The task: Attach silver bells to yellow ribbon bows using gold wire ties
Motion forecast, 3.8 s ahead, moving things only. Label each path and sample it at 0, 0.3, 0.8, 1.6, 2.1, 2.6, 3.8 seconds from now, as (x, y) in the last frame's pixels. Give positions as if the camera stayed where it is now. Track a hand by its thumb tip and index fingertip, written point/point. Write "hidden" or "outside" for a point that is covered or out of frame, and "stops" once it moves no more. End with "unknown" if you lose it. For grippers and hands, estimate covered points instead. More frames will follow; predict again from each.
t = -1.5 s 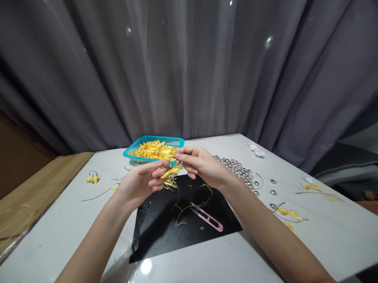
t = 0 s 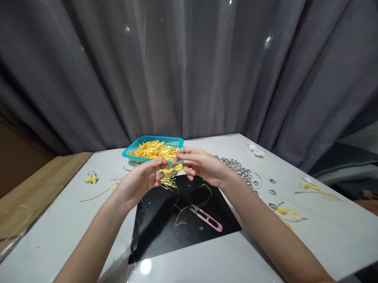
left hand: (163, 161)/(168, 162) (166, 161)/(169, 164) (164, 161)/(170, 163) (173, 167)/(172, 166) (173, 171)/(177, 169) (173, 171)/(178, 171) (170, 163)/(167, 164)
right hand: (177, 155)/(178, 158) (177, 154)/(173, 159) (179, 158)/(178, 161) (184, 144)/(182, 152) (186, 149)/(182, 151) (183, 155)/(182, 158) (173, 174)/(182, 178)

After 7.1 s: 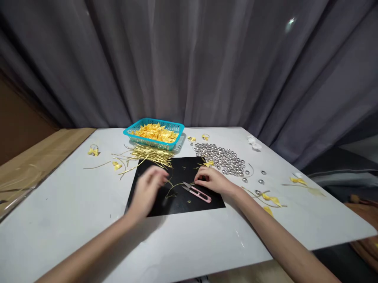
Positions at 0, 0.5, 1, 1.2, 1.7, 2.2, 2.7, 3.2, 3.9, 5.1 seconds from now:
gold wire tie: (175, 186) (180, 185) (184, 185) (179, 186) (183, 186) (183, 186) (183, 186) (185, 186) (162, 202) (178, 181)
left hand: (172, 173)/(175, 173) (183, 189)/(184, 189) (175, 186)/(177, 186) (173, 187)/(172, 190) (166, 214)/(174, 202) (152, 255)/(165, 243) (177, 200)/(173, 193) (180, 188)/(179, 191) (170, 179)/(168, 184) (165, 184)/(159, 191)
right hand: (195, 182)/(195, 183) (199, 169)/(199, 172) (211, 165)/(210, 166) (199, 181)/(194, 177) (208, 187)/(202, 177) (182, 202)/(174, 191) (199, 187)/(187, 181) (201, 182)/(196, 179) (166, 196)/(166, 189) (194, 178)/(191, 180)

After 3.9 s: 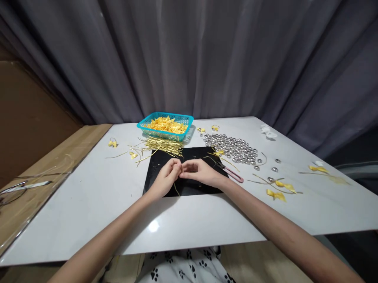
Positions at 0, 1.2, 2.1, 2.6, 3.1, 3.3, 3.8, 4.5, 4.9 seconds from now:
gold wire tie: (176, 182) (189, 166) (184, 166) (187, 171) (191, 174) (191, 171) (189, 174) (189, 168) (188, 170)
left hand: (182, 163)/(181, 168) (178, 167)/(172, 174) (181, 158)/(174, 148) (192, 175)/(188, 168) (192, 174)/(194, 176) (190, 170)/(192, 174) (190, 172)/(189, 181) (184, 167)/(189, 166) (189, 171)/(190, 171)
right hand: (179, 177)/(178, 173) (205, 165)/(202, 167) (187, 171)/(184, 166) (187, 171)/(190, 171) (189, 169)/(191, 170) (189, 167)/(191, 169) (188, 170)/(189, 171) (194, 169)/(190, 171) (192, 171)/(188, 172)

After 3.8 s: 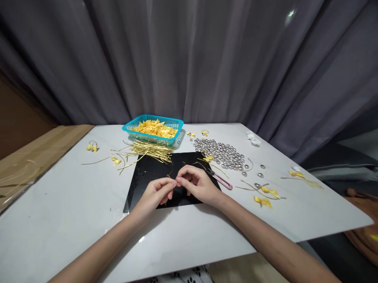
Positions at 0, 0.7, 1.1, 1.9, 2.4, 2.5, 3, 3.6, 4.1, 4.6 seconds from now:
gold wire tie: (177, 183) (177, 177) (176, 179) stops
left hand: (178, 181)/(177, 191) (172, 175)/(178, 173) (177, 180)/(179, 179) (175, 178)/(174, 182) (175, 178)/(172, 184) (175, 178)/(171, 181) (174, 179)/(174, 179) (178, 178)/(176, 181) (178, 179)/(173, 177) (175, 177)/(172, 181)

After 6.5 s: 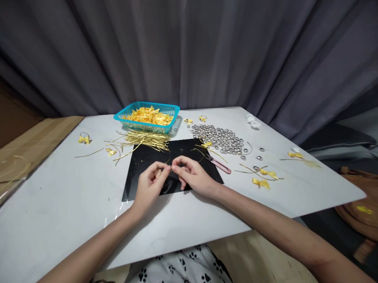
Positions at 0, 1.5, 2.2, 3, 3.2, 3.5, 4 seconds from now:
left hand: (170, 167)/(169, 172) (173, 167)/(176, 172) (174, 170)/(174, 173) stops

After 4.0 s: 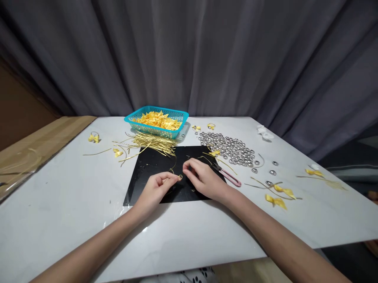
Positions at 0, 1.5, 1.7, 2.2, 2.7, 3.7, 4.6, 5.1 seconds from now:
left hand: (181, 176)/(181, 182) (181, 176)/(178, 183) (180, 175)/(177, 182) (183, 179)/(186, 175) (179, 176)/(184, 179) (182, 179)/(181, 186) (180, 175)/(181, 174) (178, 174)/(180, 178)
right hand: (184, 170)/(184, 174) (177, 176)/(178, 174) (181, 169)/(183, 171) (179, 169)/(181, 173) (179, 167)/(181, 171) (179, 176)/(178, 179) (184, 175)/(179, 177) (181, 173)/(181, 177)

